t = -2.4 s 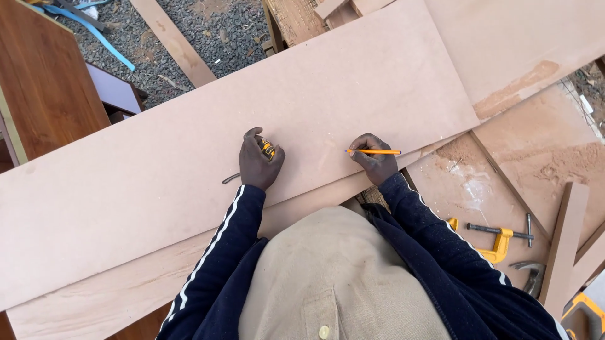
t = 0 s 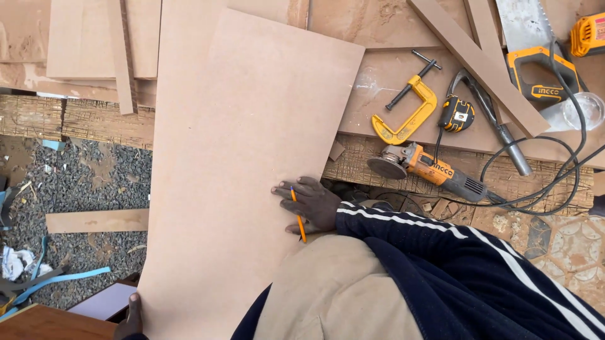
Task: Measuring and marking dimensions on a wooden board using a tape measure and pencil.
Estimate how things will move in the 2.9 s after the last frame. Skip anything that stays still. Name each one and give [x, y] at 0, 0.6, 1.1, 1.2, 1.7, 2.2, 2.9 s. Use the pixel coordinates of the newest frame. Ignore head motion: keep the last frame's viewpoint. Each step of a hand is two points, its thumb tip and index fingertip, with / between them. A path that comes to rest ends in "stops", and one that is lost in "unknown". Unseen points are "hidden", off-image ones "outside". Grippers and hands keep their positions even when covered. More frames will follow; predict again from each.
orange pencil: [299, 215] [298, 42] [287, 226] [288, 229] [287, 189] [285, 149] [289, 167]
long wide MDF board: [241, 189] [227, 167] [230, 167] [233, 170] [229, 172] [226, 178] [224, 157]
right hand: [283, 231]/[283, 204] [296, 56]/[292, 24] [277, 241]/[272, 217] [279, 248]/[270, 223] [277, 201]/[273, 184] [272, 159]/[272, 141] [281, 164]/[277, 146]

